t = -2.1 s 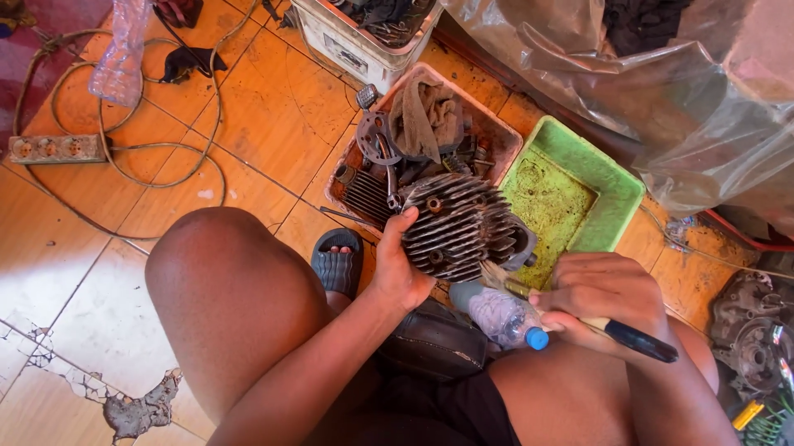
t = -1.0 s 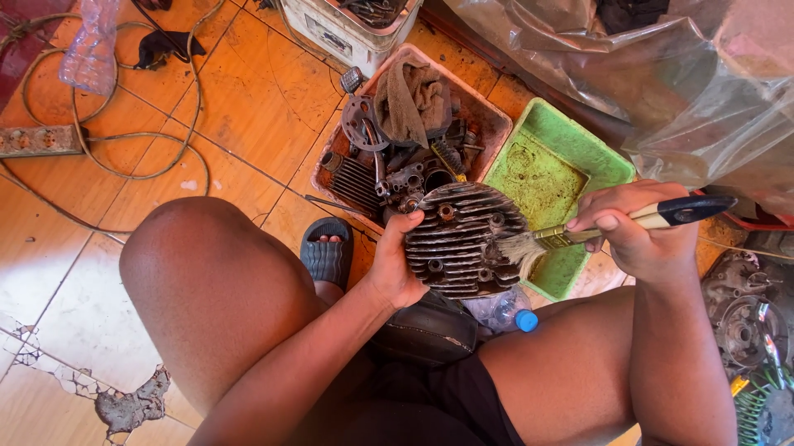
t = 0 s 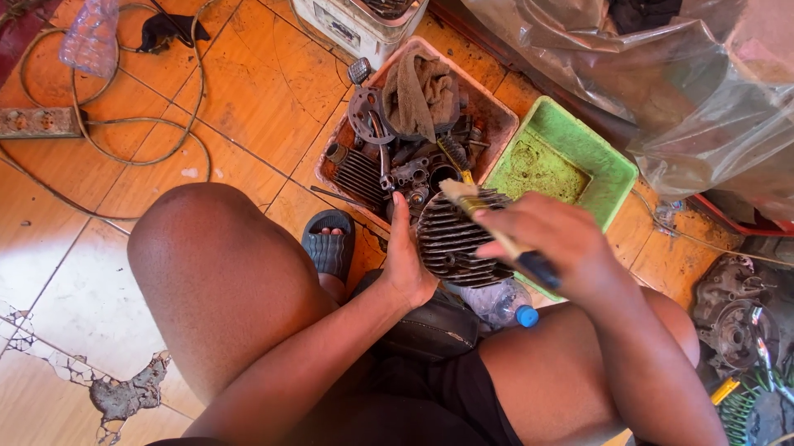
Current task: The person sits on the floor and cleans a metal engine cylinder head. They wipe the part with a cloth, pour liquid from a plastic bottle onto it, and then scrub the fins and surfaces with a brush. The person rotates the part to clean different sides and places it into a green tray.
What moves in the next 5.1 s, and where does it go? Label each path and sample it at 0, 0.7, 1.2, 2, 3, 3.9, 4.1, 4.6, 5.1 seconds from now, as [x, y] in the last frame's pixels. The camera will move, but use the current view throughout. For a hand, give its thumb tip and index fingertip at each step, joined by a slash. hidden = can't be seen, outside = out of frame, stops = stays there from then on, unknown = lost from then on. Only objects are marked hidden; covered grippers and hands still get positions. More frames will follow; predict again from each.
finned metal cylinder head: [459, 239] [457, 212] [468, 216] [688, 182] [528, 97] [475, 124] [480, 120] stops
wooden paintbrush with black tip: [499, 234] [533, 311] [657, 247] outside [680, 232] [572, 224] [512, 254] [517, 240] [538, 231]
left hand: [398, 194]/[461, 196] [401, 187]/[441, 184] [396, 184]/[453, 180] [637, 170]/[651, 141] [482, 113]/[491, 80] [447, 124]/[449, 117] [448, 130]/[446, 119] [455, 134]/[439, 130] [458, 133]/[459, 120]
right hand: [482, 247]/[481, 220] [516, 342]/[512, 303] [622, 248]/[633, 226] outside [668, 242]/[686, 208] [563, 240]/[565, 216] [497, 269]/[501, 245] [505, 248]/[506, 230] [530, 241]/[533, 229]

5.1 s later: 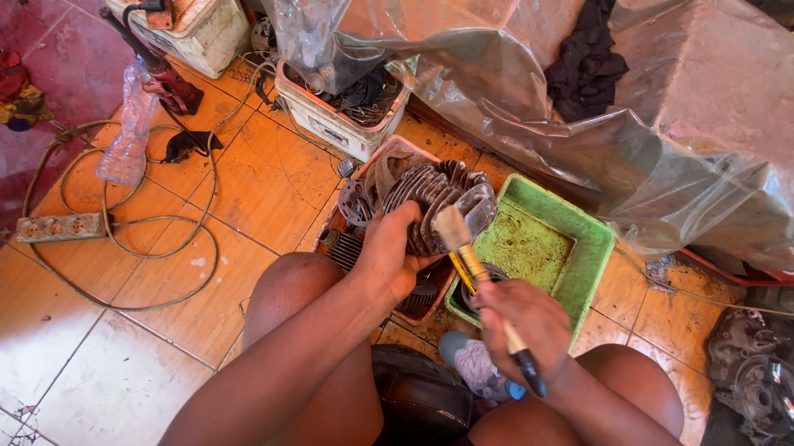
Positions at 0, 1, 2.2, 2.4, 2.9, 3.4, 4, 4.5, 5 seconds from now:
finned metal cylinder head: [437, 203] [457, 225] [467, 251] [466, 251] [465, 256] [465, 254] [463, 257] [467, 268] [484, 307]
wooden paintbrush with black tip: [489, 297] [618, 289] [596, 275] [586, 293] [577, 275] [581, 257] [555, 263] [563, 264] [624, 342]
left hand: [420, 216]/[422, 205] [409, 228]/[439, 175] [437, 249]/[460, 184] [440, 249]/[459, 188] [441, 252]/[454, 197] [458, 263]/[459, 193] [453, 268]/[465, 206] [453, 266]/[461, 216] [463, 300]/[468, 245]
right hand: [483, 307]/[484, 296] [653, 317]/[626, 282] [598, 257]/[569, 271] [567, 281]/[549, 287] [554, 253]/[540, 272] [572, 236]/[554, 236] [548, 268]/[532, 249] [550, 254]/[546, 270] [627, 339]/[591, 325]

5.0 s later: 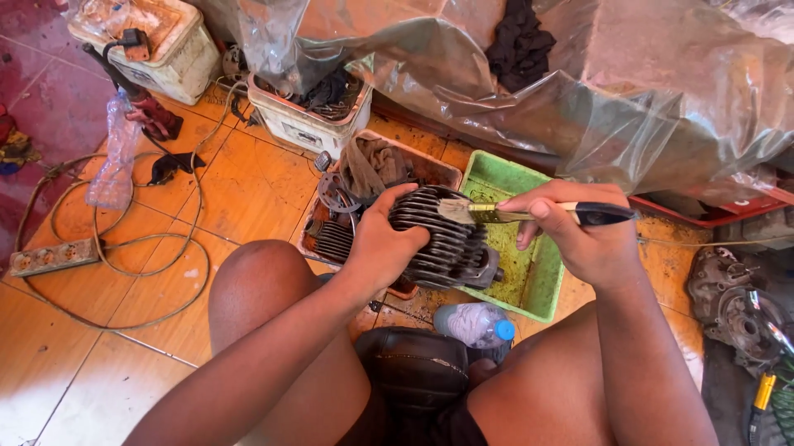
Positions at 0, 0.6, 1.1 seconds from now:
finned metal cylinder head: [438, 238] [473, 177] [405, 180]
wooden paintbrush with black tip: [533, 213] [549, 174] [458, 219]
left hand: [418, 231]/[418, 188] [453, 171]/[475, 163] [394, 182]/[369, 174]
right hand: [532, 206]/[510, 210] [552, 170]/[532, 153] [442, 241]/[445, 232]

